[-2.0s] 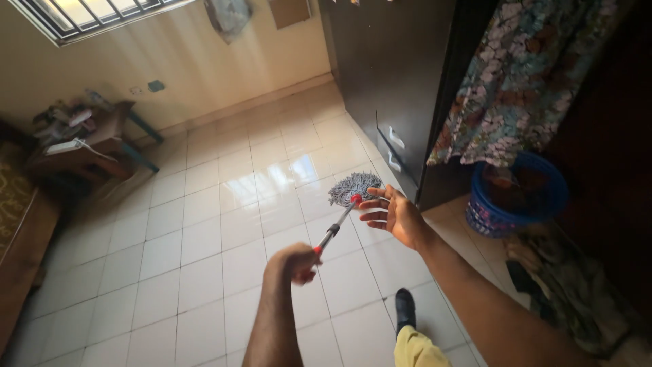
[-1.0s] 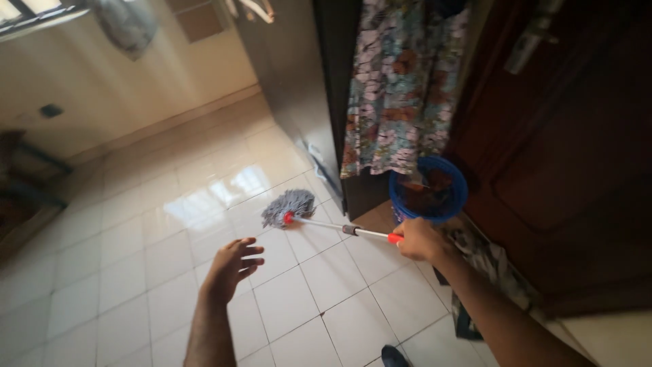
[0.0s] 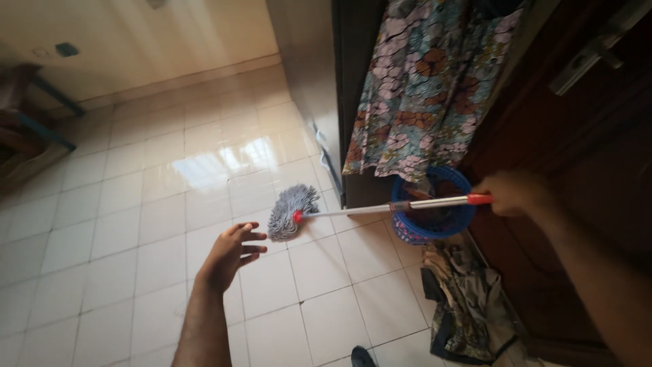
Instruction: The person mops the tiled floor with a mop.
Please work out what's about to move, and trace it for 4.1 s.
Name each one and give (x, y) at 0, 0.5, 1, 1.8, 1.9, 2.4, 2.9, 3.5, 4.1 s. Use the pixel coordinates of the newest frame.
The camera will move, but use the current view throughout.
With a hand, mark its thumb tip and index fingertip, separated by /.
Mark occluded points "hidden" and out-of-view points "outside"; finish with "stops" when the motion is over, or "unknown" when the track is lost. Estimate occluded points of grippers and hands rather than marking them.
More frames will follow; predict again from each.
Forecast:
grey string mop with red-grip metal handle: (367, 210) (266, 221) (250, 253) (210, 275) (229, 270) (176, 244) (114, 238) (132, 198) (20, 272)
left hand: (249, 229)/(259, 228) (212, 262)/(222, 258) (161, 297)/(175, 290) outside outside outside outside outside outside
right hand: (498, 205)/(472, 198) (345, 249)/(337, 245) (348, 239)/(332, 236) (307, 277)/(297, 266) (332, 259)/(316, 239) (243, 214)/(254, 201) (190, 251)/(186, 245) (204, 147)/(197, 146) (117, 227)/(102, 235)

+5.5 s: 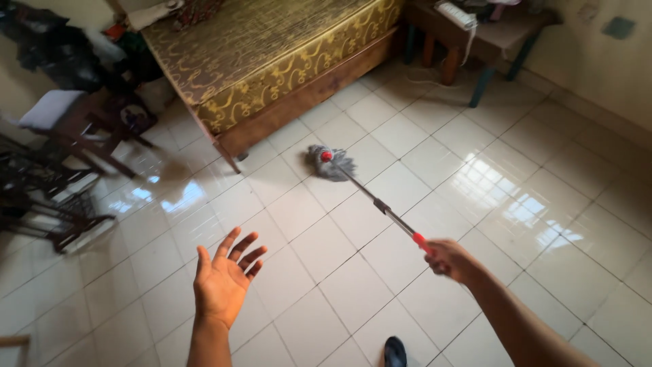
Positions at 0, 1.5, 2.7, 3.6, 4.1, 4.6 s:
grey string mop with red-grip metal handle: (367, 192) (312, 145) (330, 142) (256, 241) (297, 237) (415, 182)
left hand: (194, 242)/(240, 226) (153, 142)/(195, 141) (142, 150)/(182, 146) outside/(74, 366) outside/(165, 331) (270, 281)/(303, 251)
right hand: (426, 243)/(423, 248) (360, 184)/(360, 181) (376, 186)/(379, 187) (320, 283)/(326, 285) (349, 253)/(357, 252) (462, 214)/(471, 213)

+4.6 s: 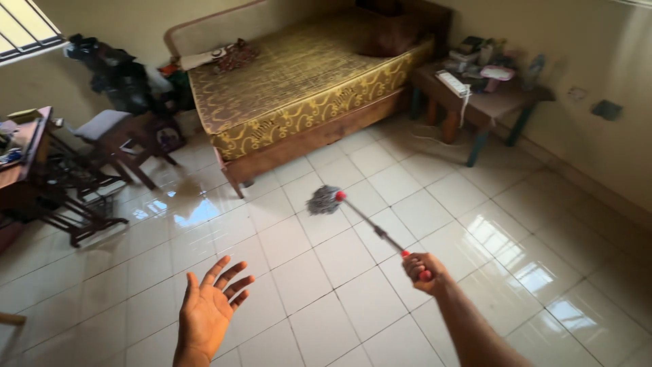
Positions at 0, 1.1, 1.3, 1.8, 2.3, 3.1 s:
grey string mop with red-grip metal handle: (369, 221) (324, 270) (280, 295) (158, 343) (123, 286) (128, 259)
left hand: (186, 270)/(229, 256) outside outside outside outside outside
right hand: (407, 256)/(415, 257) (354, 338)/(359, 339) (315, 366)/(321, 361) outside (188, 289)/(187, 290) (154, 292)/(154, 297)

